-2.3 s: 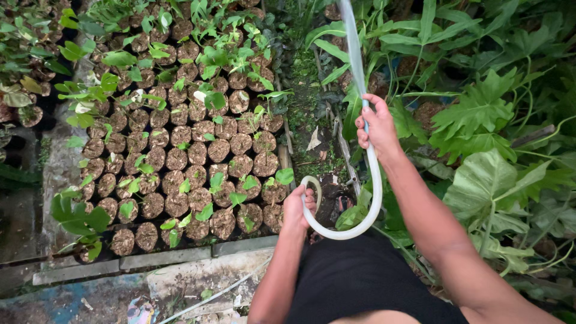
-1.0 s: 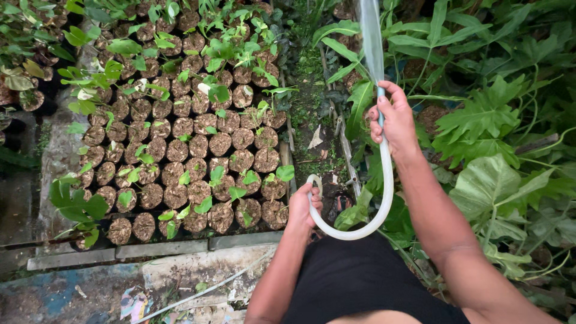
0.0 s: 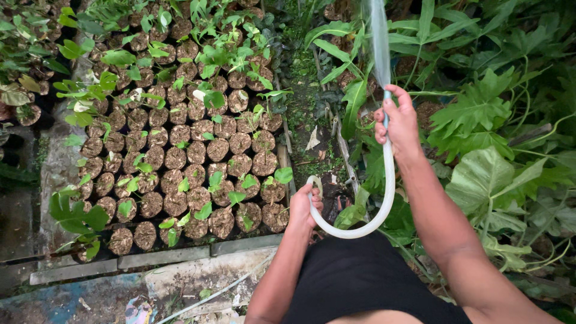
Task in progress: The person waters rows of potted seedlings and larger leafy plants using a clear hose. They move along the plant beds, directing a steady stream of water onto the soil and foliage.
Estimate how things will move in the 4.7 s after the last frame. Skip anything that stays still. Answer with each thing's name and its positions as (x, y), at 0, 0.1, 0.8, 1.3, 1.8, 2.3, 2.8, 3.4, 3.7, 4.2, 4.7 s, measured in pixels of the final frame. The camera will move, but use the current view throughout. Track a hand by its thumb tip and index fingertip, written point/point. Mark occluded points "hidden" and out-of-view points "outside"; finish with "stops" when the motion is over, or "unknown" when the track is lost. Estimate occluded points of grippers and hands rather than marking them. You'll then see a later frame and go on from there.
clear water hose: (356, 233) (357, 233) (357, 235) (357, 234) (357, 236) (358, 236) (364, 234) (366, 233) (366, 235) (367, 236) (370, 232)
left hand: (309, 183)/(312, 185) (309, 183)/(313, 184) (311, 184)/(314, 184) (310, 183)/(314, 184) (310, 184)/(314, 184) (311, 183)/(314, 185) (317, 182)/(319, 184) (319, 182)/(321, 183) (320, 182)/(323, 184) (322, 182)/(325, 184) (325, 180)/(327, 182)
right hand: (387, 99)/(387, 88) (389, 100)/(389, 90) (388, 105)/(387, 95) (387, 105)/(385, 95) (387, 106)/(385, 96) (387, 106)/(386, 96) (410, 105)/(410, 94) (412, 106)/(413, 95) (412, 108)/(413, 97) (416, 109)/(417, 98) (435, 106)/(437, 96)

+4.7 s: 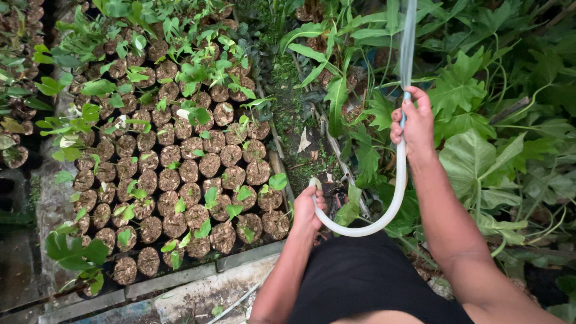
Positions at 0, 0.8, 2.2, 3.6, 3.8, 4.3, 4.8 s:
clear water hose: (364, 231) (379, 232) stops
left hand: (313, 186)/(316, 187) (325, 182)/(327, 185) stops
right hand: (407, 100)/(406, 90) (436, 89)/(438, 77) (436, 91)/(436, 79) (433, 87)/(434, 74) (434, 85)/(434, 73) (433, 85)/(433, 72) (429, 85)/(429, 72)

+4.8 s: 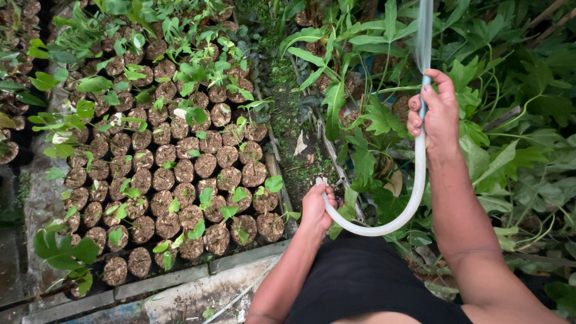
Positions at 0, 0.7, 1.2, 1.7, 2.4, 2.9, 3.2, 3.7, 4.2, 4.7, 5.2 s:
clear water hose: (379, 230) (379, 230) (377, 232) (378, 231) (378, 231) (377, 233) (376, 234) (374, 235) (371, 233) (361, 232) (354, 228)
left hand: (323, 183)/(325, 185) (322, 184)/(324, 186) (321, 185)/(324, 187) (321, 186)/(322, 188) (320, 186)/(322, 189) (319, 187)/(321, 190) (318, 187)/(322, 190) (316, 187)/(320, 191) (312, 189)/(316, 191) (299, 191)/(303, 194) (288, 189)/(290, 190)
right hand: (428, 86)/(428, 73) (425, 84)/(425, 72) (411, 84)/(411, 72) (410, 85)/(409, 72) (407, 85)/(407, 73) (398, 87)/(397, 76) (387, 93)/(385, 82) (385, 95)/(383, 85) (378, 94)/(374, 83) (348, 96)/(345, 85) (343, 97)/(339, 87)

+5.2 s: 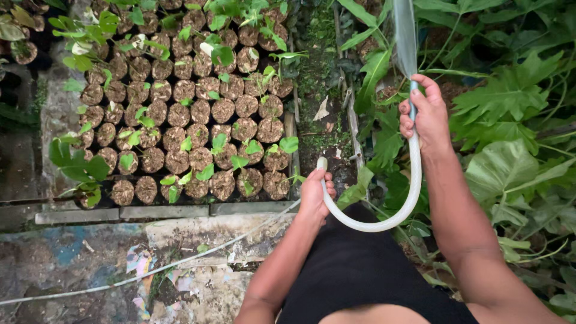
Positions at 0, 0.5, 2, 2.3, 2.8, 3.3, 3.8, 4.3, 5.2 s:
clear water hose: (378, 227) (374, 222) (338, 218) (336, 217) (329, 214) (321, 215) (315, 217) (306, 215) (296, 217)
left hand: (322, 168)/(324, 170) (312, 162)/(313, 163) (326, 153)/(329, 151) (331, 148)/(334, 145) (329, 148)/(333, 145) (331, 149)/(335, 143) (330, 149)/(335, 145) (326, 151)/(331, 145) (324, 158)/(329, 155)
right hand: (415, 90)/(415, 79) (406, 97)/(407, 87) (383, 162)/(385, 156) (379, 174)/(382, 167) (356, 184)/(359, 182) (354, 190)/(353, 192) (358, 194)/(361, 189) (362, 192)/(367, 188) (367, 197)/(373, 188)

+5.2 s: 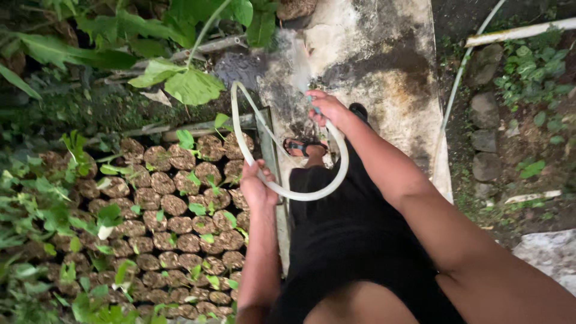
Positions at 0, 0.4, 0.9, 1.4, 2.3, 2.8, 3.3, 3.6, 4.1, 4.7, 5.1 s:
clear water hose: (311, 196) (330, 188) (349, 182) (382, 183) (388, 185) (388, 186) (389, 186) (389, 184) (388, 184) (382, 189) (381, 193)
left hand: (254, 163)/(252, 156) (268, 160)/(268, 156) (275, 161)/(273, 152) (307, 176)/(297, 165) (312, 176)/(304, 165) (314, 172)/(306, 161) (314, 170)/(306, 159) (313, 169)/(307, 158) (313, 170)/(308, 158) (309, 172)/(304, 161) (309, 177)/(302, 164)
right hand: (314, 105)/(307, 94) (325, 113)/(319, 111) (320, 87)/(312, 79) (283, 98)/(266, 92) (284, 108)/(272, 104) (284, 109)/(272, 105) (286, 107)/(272, 102) (289, 92)/(276, 86) (288, 93)/(275, 87) (282, 103)/(269, 95) (280, 108)/(266, 102)

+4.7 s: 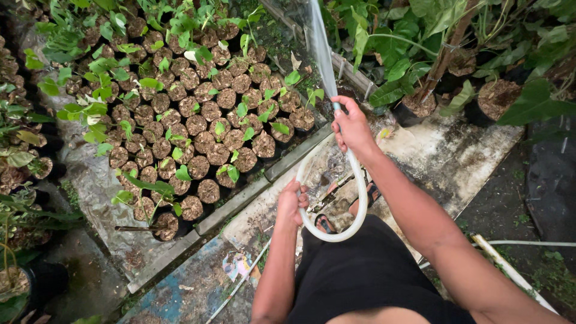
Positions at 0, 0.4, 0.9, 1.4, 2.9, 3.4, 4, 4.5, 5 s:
clear water hose: (337, 238) (335, 240) (342, 236) (343, 235) (342, 236) (342, 236) (344, 235) (351, 236) (356, 236)
left hand: (298, 182)/(301, 172) (296, 185)/(298, 173) (302, 180)/(306, 170) (305, 178)/(307, 169) (306, 179)/(310, 169) (307, 179)/(310, 171) (307, 178)/(311, 171) (311, 178)/(315, 169) (316, 176)/(320, 167)
right hand: (336, 113)/(332, 101) (330, 115)/(326, 104) (353, 107)/(350, 96) (358, 106)/(354, 94) (361, 108)/(359, 97) (360, 109)/(358, 98) (368, 106)/(366, 94) (384, 102)/(383, 88) (396, 99)/(395, 83)

